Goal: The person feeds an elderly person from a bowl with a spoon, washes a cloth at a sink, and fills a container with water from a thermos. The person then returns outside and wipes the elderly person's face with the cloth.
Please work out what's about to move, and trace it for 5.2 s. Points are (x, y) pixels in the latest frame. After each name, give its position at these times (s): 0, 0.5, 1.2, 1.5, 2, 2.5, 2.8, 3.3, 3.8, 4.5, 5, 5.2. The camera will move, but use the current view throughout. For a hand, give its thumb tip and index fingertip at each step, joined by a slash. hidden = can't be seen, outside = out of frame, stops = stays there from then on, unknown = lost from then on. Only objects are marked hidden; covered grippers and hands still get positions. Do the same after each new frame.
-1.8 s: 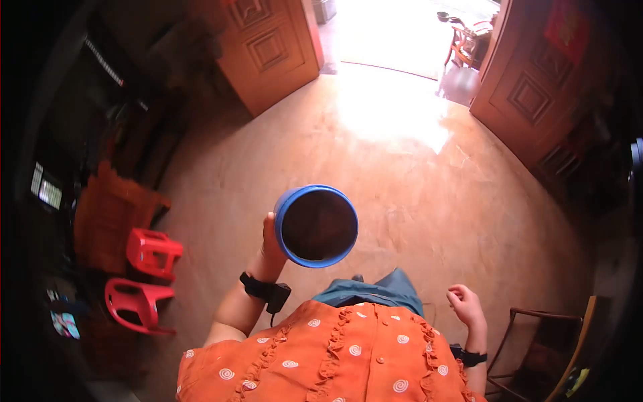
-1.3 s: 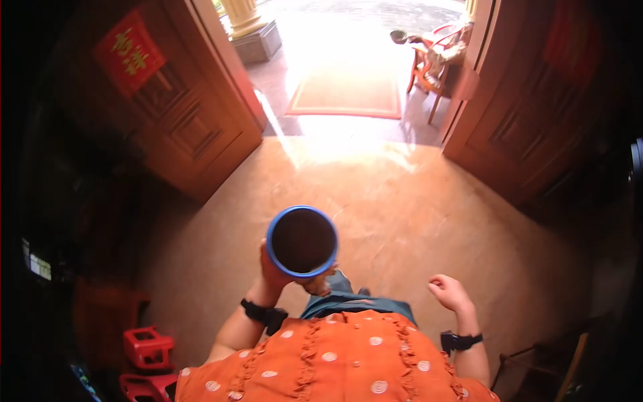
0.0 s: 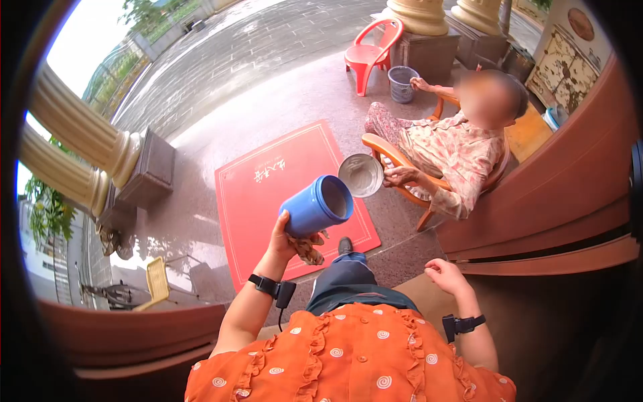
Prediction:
blue cylindrical container: (314, 208) (353, 135) (364, 131) (365, 130) (370, 124) (363, 122) (358, 129) (370, 107) (386, 109) (383, 114) (389, 93) (392, 91)
multicolored plaid cloth: (309, 249) (353, 160) (354, 150) (355, 151) (361, 145) (381, 147) (379, 154) (382, 132) hidden hidden (385, 118) (386, 115)
left hand: (284, 210)/(315, 215) (327, 117)/(349, 129) (346, 117)/(351, 131) (351, 117)/(349, 126) (356, 111)/(357, 122) (339, 110)/(364, 114) (336, 112)/(356, 117) (345, 92)/(371, 104) (362, 86)/(376, 98) (355, 92)/(374, 105) (368, 77)/(382, 97) (369, 74)/(385, 95)
right hand: (428, 268)/(429, 264) (451, 216)/(450, 218) (470, 199)/(469, 201) (474, 199)/(473, 200) (476, 202)/(475, 205) (481, 203)/(480, 205) (478, 202)/(478, 204) (475, 206)/(475, 208) (476, 204)/(475, 205) (477, 186)/(476, 187) (473, 143)/(471, 144) (467, 125)/(464, 127)

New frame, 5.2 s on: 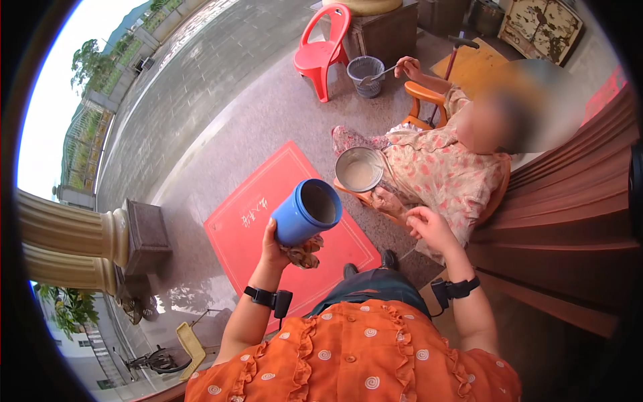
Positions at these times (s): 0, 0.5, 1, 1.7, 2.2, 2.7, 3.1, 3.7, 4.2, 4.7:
blue cylindrical container: (305, 213) (353, 183) (355, 137) (331, 127) (337, 131) (339, 133) (345, 134) (344, 135) (341, 135) (338, 134)
multicolored plaid cloth: (303, 254) (345, 234) (338, 181) (310, 161) (314, 166) (318, 169) (322, 169) (321, 169) (318, 169) (313, 165)
left hand: (270, 216)/(302, 212) (315, 179)/(347, 188) (326, 123)/(346, 139) (309, 111)/(327, 132) (315, 116)/(332, 134) (317, 117)/(335, 136) (324, 118)/(341, 137) (324, 118)/(341, 138) (321, 118)/(340, 142) (321, 118)/(337, 142)
right hand: (411, 217)/(409, 215) (428, 170)/(424, 172) (437, 187)/(431, 180) (385, 172)/(379, 166) (406, 187)/(398, 182) (407, 194)/(400, 189) (408, 198)/(402, 192) (412, 206)/(405, 201) (414, 207)/(407, 202) (407, 206)/(401, 202)

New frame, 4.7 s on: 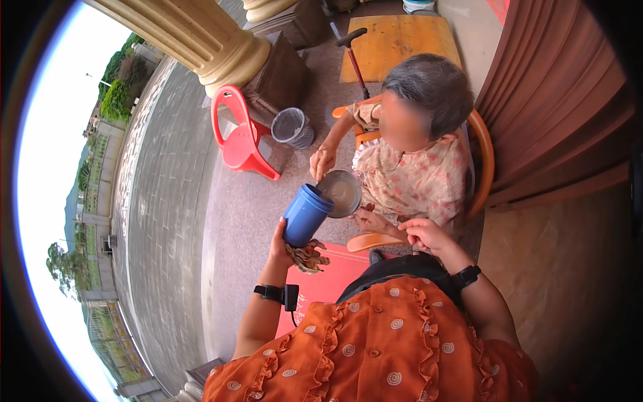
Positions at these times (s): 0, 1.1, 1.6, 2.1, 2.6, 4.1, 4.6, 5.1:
blue cylindrical container: (305, 216) (325, 188) (321, 184) (319, 184) (328, 182) (319, 195) (321, 195) (352, 226)
multicolored plaid cloth: (307, 258) (315, 231) (313, 226) (312, 226) (322, 225) (316, 240) (331, 238) (381, 215)
left hand: (281, 215)/(311, 222) (311, 179)/(309, 181) (305, 172)/(306, 175) (300, 172)/(303, 177) (310, 170)/(316, 176) (293, 190)/(308, 194) (288, 196)/(322, 194) (322, 213)/(337, 199)
right hand: (410, 227)/(403, 227) (421, 213)/(414, 212) (425, 208)/(417, 208) (424, 208)/(415, 207) (420, 214)/(411, 213) (421, 221)/(413, 220) (424, 225)/(416, 225) (372, 236)/(369, 220)

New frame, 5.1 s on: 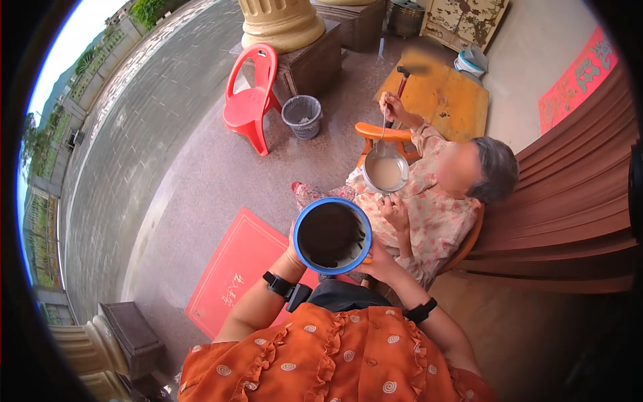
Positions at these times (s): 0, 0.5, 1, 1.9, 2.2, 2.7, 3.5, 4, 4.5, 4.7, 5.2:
blue cylindrical container: (332, 236) (289, 237) (256, 248) (261, 242) (272, 239) (375, 275) (541, 336) (570, 351) (580, 347) (588, 334) hidden
multicolored plaid cloth: (369, 234) (464, 229) (449, 173) (404, 277) (400, 282) (433, 323) (481, 383) outside (542, 386) (554, 365) (560, 383)
left hand: (309, 212)/(328, 205) (254, 237)/(293, 222) (224, 255)/(257, 234) (223, 241)/(257, 226) (236, 234)/(272, 224) (346, 255)/(376, 264) (543, 328)/(536, 342) (574, 344)/(567, 354) (584, 341)/(578, 349) (591, 328)/(586, 335) unknown
right hand: (352, 254)/(354, 238) (459, 212)/(461, 197) (446, 175)/(454, 153) (410, 275)/(406, 260) (416, 279)/(413, 266) (471, 327)/(470, 317) (514, 396)/(517, 390) outside (561, 387)/(562, 385) (571, 371)/(569, 370) unknown

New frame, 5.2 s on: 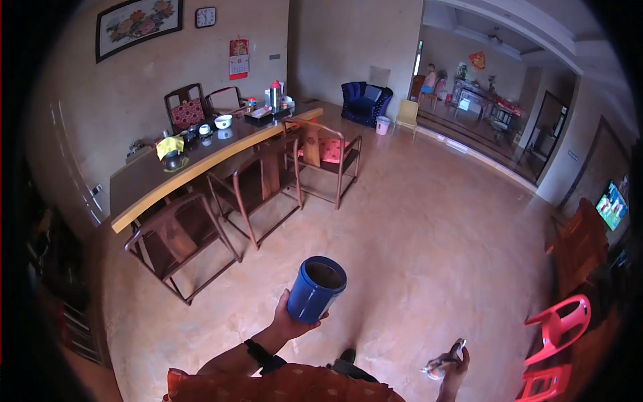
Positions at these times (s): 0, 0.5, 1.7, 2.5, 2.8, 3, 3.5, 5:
blue cylindrical container: (315, 289) (372, 163) (363, 97) (335, 93) (330, 91) (325, 89) (304, 90) (288, 100)
multicolored plaid cloth: (444, 362) (389, 194) (401, 119) (307, 106) stops
left hand: (284, 288)/(318, 293) (357, 163)/(374, 167) (359, 96)/(363, 97) (339, 92)/(334, 94) (335, 89)/(328, 93) (330, 86)/(323, 91) (308, 87)/(303, 92) (293, 100)/(288, 103)
right hand: (451, 358)/(456, 345) (401, 165)/(401, 159) (396, 99)/(395, 99) (318, 86)/(313, 84) (288, 76)/(286, 77) (277, 77)/(275, 78) (274, 81)/(273, 84) (272, 83)/(270, 84)

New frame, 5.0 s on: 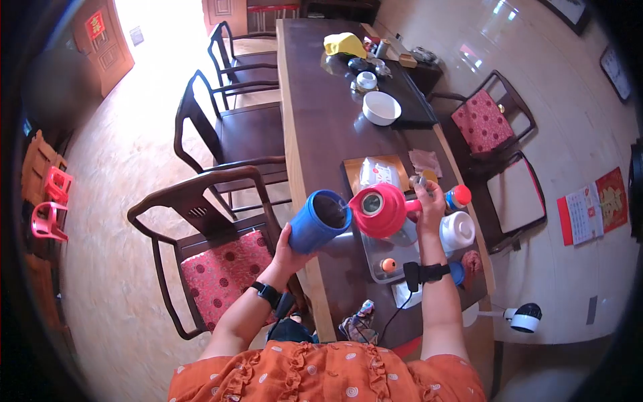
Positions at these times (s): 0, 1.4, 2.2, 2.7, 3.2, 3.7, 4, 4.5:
blue cylindrical container: (318, 221) (239, 289) outside hidden (71, 332) (47, 263) (44, 211) (55, 141)
multicolored plaid cloth: (359, 325) (359, 325) (329, 309) (160, 394) (88, 322) (57, 229) (64, 185) (81, 117)
steel thermos with red top and handle: (382, 212) (414, 226) (414, 226) (414, 226) hidden hidden hidden hidden
small thermos stopper: (418, 182) (452, 205) hidden hidden hidden hidden hidden hidden
left hand: (287, 222)/(308, 219) (218, 304)/(252, 284) outside/(149, 397) unknown
right hand: (419, 184)/(424, 180) (456, 223)/(466, 206) (326, 320)/(326, 307) (154, 401)/(149, 392) (75, 321)/(79, 314) (48, 223)/(52, 222) (57, 178)/(61, 177) (77, 110)/(79, 112)

